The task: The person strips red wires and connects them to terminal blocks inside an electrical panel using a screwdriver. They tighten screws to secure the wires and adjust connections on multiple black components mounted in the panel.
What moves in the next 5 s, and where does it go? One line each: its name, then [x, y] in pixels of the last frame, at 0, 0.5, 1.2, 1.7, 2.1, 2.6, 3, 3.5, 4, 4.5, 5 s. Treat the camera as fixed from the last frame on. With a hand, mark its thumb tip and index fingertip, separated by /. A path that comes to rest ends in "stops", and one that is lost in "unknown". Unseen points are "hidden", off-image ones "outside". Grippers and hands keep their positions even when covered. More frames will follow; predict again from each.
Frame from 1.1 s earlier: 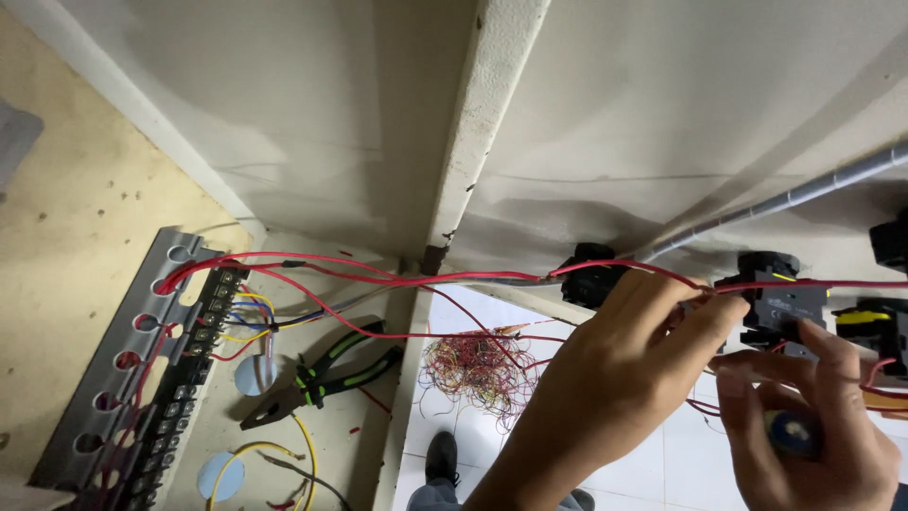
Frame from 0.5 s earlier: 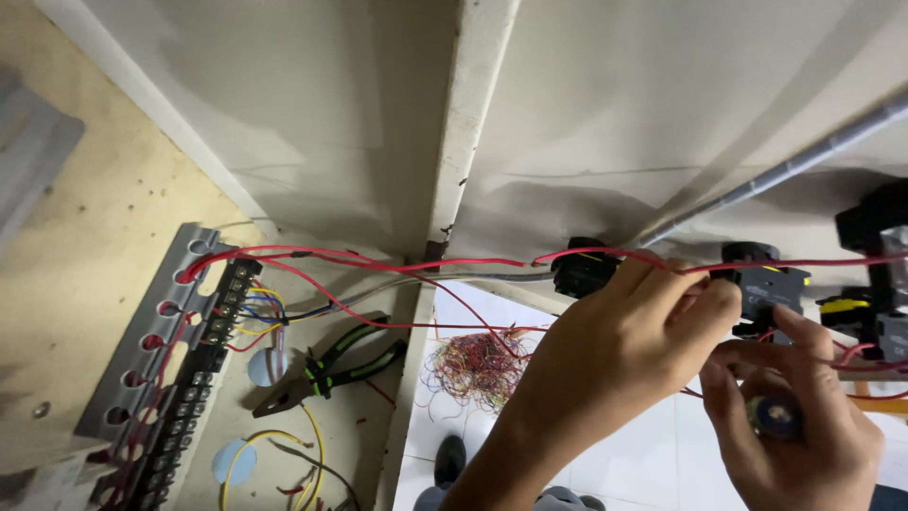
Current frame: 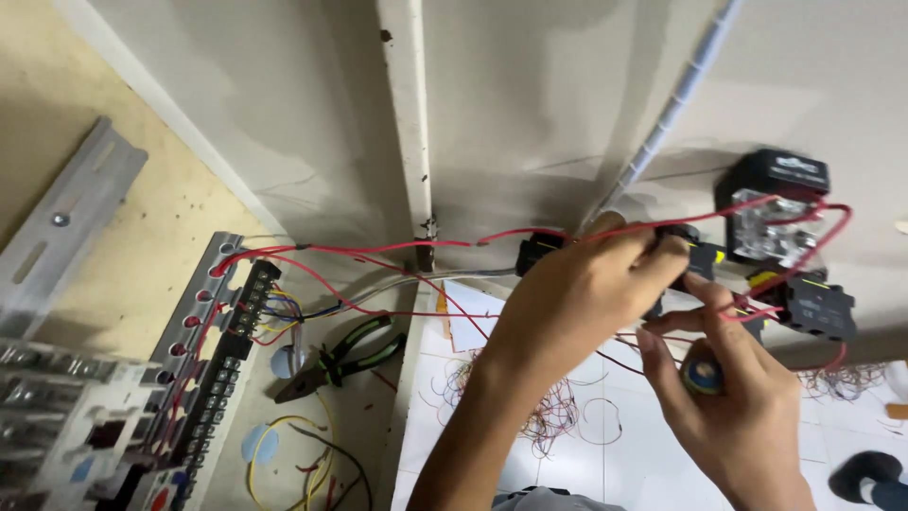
lime green screwdriver with blue cap: [701, 372] [725, 394] [760, 453] [771, 464] [738, 451] [670, 419] [645, 424] [683, 424] [680, 401] [723, 402] [690, 353]
red wire: [447, 298] [456, 306] [442, 291] [439, 292] [442, 294] [440, 297] [439, 298] [449, 295] [457, 316] [443, 299] [446, 297]
left hand: [648, 278]/[662, 255] [631, 274]/[663, 269] [618, 259]/[663, 243] [626, 260]/[660, 245] [633, 263]/[667, 249] [629, 261]/[665, 257] [633, 255]/[673, 255] [638, 262]/[669, 247] [668, 248]/[665, 253] [639, 250]/[658, 245] [637, 242]/[652, 240]
right hand: [651, 335]/[684, 292] [670, 375]/[697, 294] outside outside outside [577, 505]/outside outside [644, 493]/[641, 491] [652, 425]/[674, 415] [712, 435]/[756, 411] [662, 371]/[683, 369]

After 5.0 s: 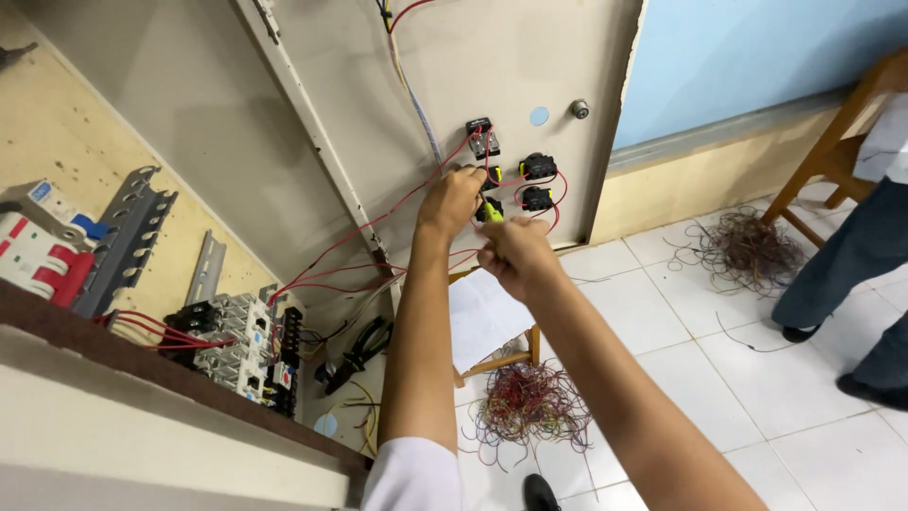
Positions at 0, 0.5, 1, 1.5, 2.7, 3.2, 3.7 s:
right hand: [483, 225]/[499, 226] [497, 199]/[487, 221] [493, 235]/[507, 231] [496, 207]/[491, 213] [479, 208]/[474, 218] [482, 229]/[495, 234] [482, 225]/[489, 233]

